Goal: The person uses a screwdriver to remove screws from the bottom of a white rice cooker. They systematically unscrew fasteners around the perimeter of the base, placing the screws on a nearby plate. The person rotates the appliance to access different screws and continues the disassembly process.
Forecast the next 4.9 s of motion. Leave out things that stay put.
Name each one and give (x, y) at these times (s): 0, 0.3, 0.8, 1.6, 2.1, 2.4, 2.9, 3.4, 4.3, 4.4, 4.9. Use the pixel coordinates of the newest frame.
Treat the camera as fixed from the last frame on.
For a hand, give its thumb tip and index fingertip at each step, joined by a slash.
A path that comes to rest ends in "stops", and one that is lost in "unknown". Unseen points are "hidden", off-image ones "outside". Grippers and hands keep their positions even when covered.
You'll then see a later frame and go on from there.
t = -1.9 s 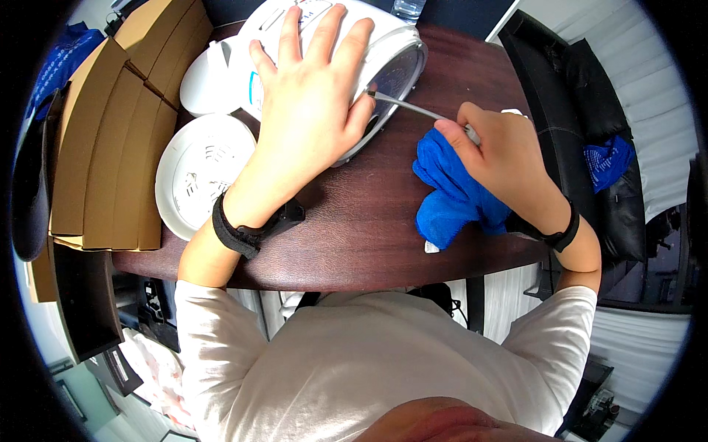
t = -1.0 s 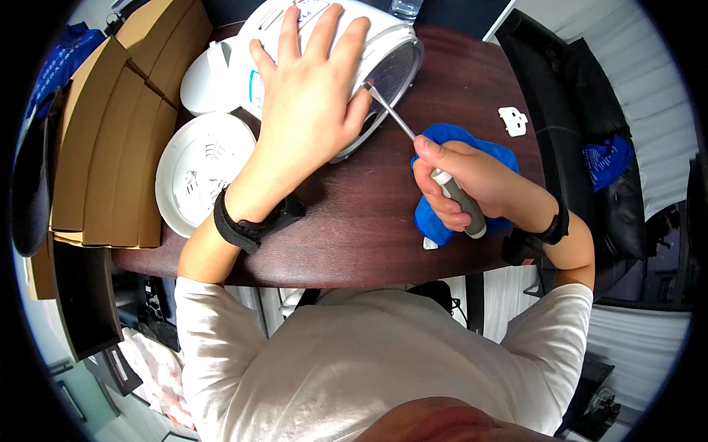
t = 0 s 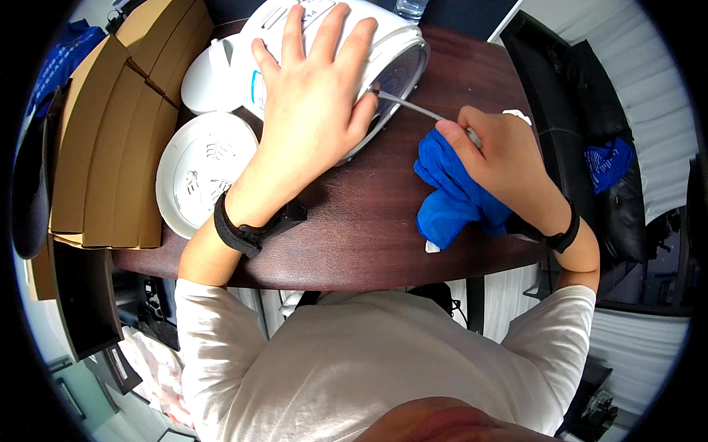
gray-handled screwdriver: (447, 123) (441, 121) (431, 157) (443, 122) (432, 145) (433, 154) (445, 123) (434, 139) (441, 124) (442, 123) (447, 119)
right hand: (439, 128)/(470, 142) (434, 128)/(465, 146) (420, 142)/(441, 201) (435, 131)/(467, 145) (417, 141)/(451, 186) (426, 144)/(450, 196) (436, 128)/(469, 146) (420, 135)/(453, 182) (429, 129)/(462, 148) (430, 129)/(462, 146) (434, 123)/(468, 142)

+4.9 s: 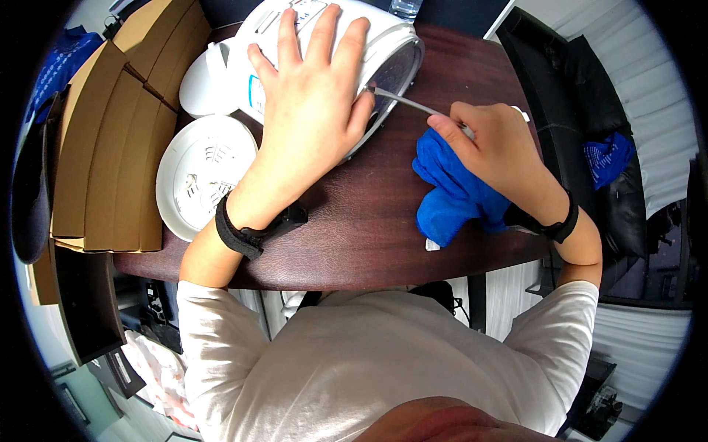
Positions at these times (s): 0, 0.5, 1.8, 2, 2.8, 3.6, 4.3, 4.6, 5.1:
gray-handled screwdriver: (444, 117) (443, 116) (440, 131) (440, 122) (437, 123) (453, 128) (440, 126) stops
left hand: (356, 86)/(372, 20) (355, 88)/(371, 20) (359, 86)/(371, 22) (358, 86)/(372, 22) (356, 88)/(373, 22) (359, 88)/(353, 26) (348, 106)/(356, 26) (343, 105)/(356, 27) (342, 102)/(359, 27)
right hand: (431, 121)/(466, 140) (430, 121)/(467, 139) (426, 136)/(458, 154) (427, 128)/(462, 144) (422, 129)/(456, 154) (435, 126)/(464, 151) (426, 129)/(458, 146) (420, 128)/(455, 144) (420, 126)/(456, 144)

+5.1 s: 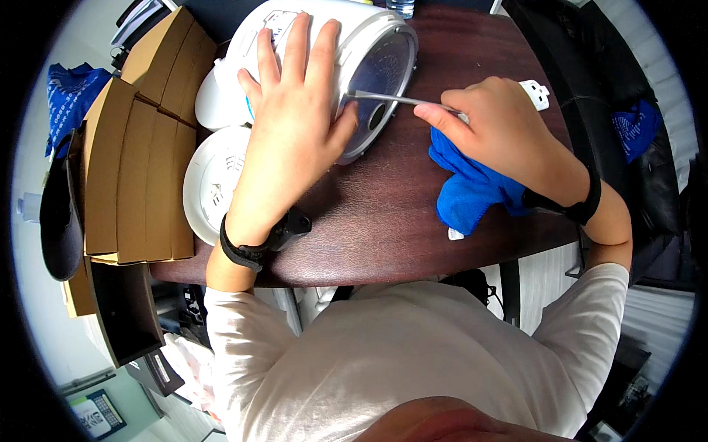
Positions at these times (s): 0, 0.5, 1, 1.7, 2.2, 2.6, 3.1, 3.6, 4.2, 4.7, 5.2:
white rice cooker: (323, 74) (321, 72) (321, 71) (329, 68) (324, 83) (317, 95) (344, 55) (366, 61) (359, 69) stops
gray-handled screwdriver: (440, 107) (419, 144) (445, 115) (475, 118) (497, 93) (456, 53) (473, 29) (484, 31) (491, 44) (488, 52) (496, 91)
left hand: (339, 101)/(336, 25) (337, 95)/(334, 22) (346, 96)/(337, 23) (358, 82)/(343, 24) (341, 111)/(315, 64) (341, 98)/(324, 36) (357, 31)/outside (377, 63)/outside (386, 84)/(344, 11) (374, 98)/(344, 5) (382, 78)/(346, 2)
right hand: (420, 114)/(465, 127) (403, 124)/(454, 182) (425, 117)/(468, 137) (460, 115)/(486, 142) (487, 76)/(488, 126) (448, 28)/(439, 69) (472, 6)/(459, 39) (479, 6)/(463, 40) (486, 13)/(480, 55) (484, 19)/(479, 63) (479, 90)/(494, 116)

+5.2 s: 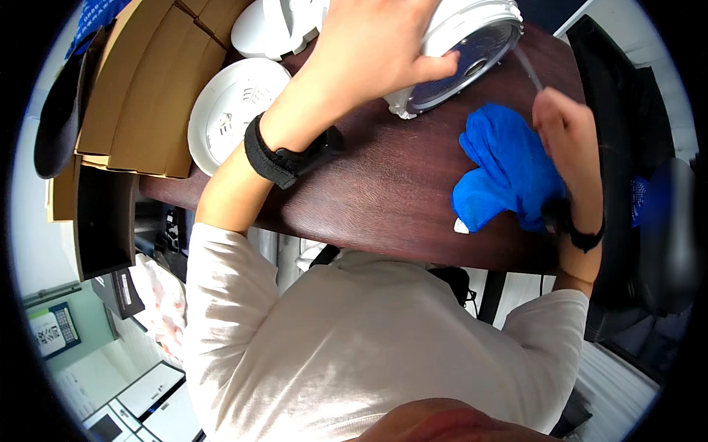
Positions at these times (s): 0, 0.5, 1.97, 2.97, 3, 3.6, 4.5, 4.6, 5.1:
gray-handled screwdriver: (547, 102) (491, 130) (467, 171) (480, 140) (480, 143) (478, 156) (489, 129) (484, 133) (470, 162)
left hand: (442, 48)/outside (452, 45)/outside stops
right hand: (533, 94)/(536, 125) (478, 134)/(505, 141) (460, 159)/(477, 202) (463, 141)/(489, 162) (462, 143)/(487, 164) (462, 149)/(485, 185) (471, 131)/(501, 142) (465, 135)/(496, 148) (461, 142)/(488, 198)

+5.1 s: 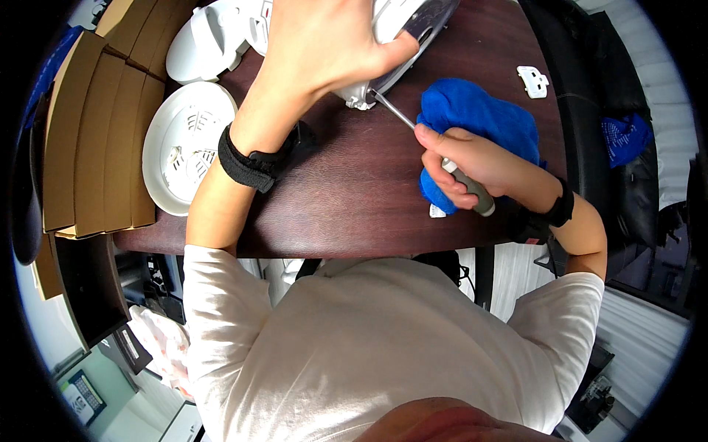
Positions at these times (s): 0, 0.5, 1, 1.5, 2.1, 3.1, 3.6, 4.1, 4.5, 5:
gray-handled screwdriver: (433, 147) (450, 113) (446, 105) (426, 140) (450, 125) (430, 147) (474, 112) (493, 63) (492, 59) (469, 105)
right hand: (419, 128)/(459, 181) (430, 119)/(464, 126) (426, 110)/(460, 120) (412, 125)/(453, 176) (428, 130)/(462, 146) (416, 123)/(457, 181) (456, 109)/(482, 142) (470, 62)/(504, 83) (469, 60)/(510, 88) (457, 74)/(496, 148)

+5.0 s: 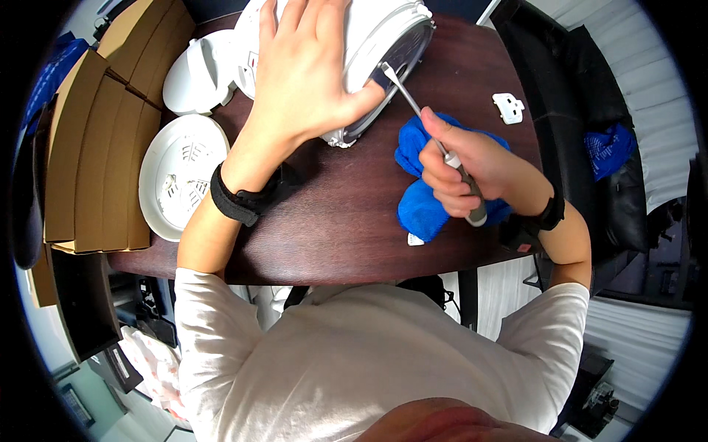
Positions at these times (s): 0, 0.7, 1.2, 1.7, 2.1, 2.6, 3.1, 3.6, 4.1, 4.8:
gray-handled screwdriver: (438, 138) (463, 88) (437, 123) (469, 83) (470, 81) (461, 74) (445, 122) (470, 70) stops
right hand: (426, 110)/(465, 176) (443, 91)/(484, 106) (425, 99)/(462, 159) (448, 88)/(488, 101) (448, 86)/(493, 97) (439, 84)/(483, 92) (430, 98)/(475, 153) (446, 80)/(491, 78) (447, 78)/(489, 73) (444, 77)/(490, 72)

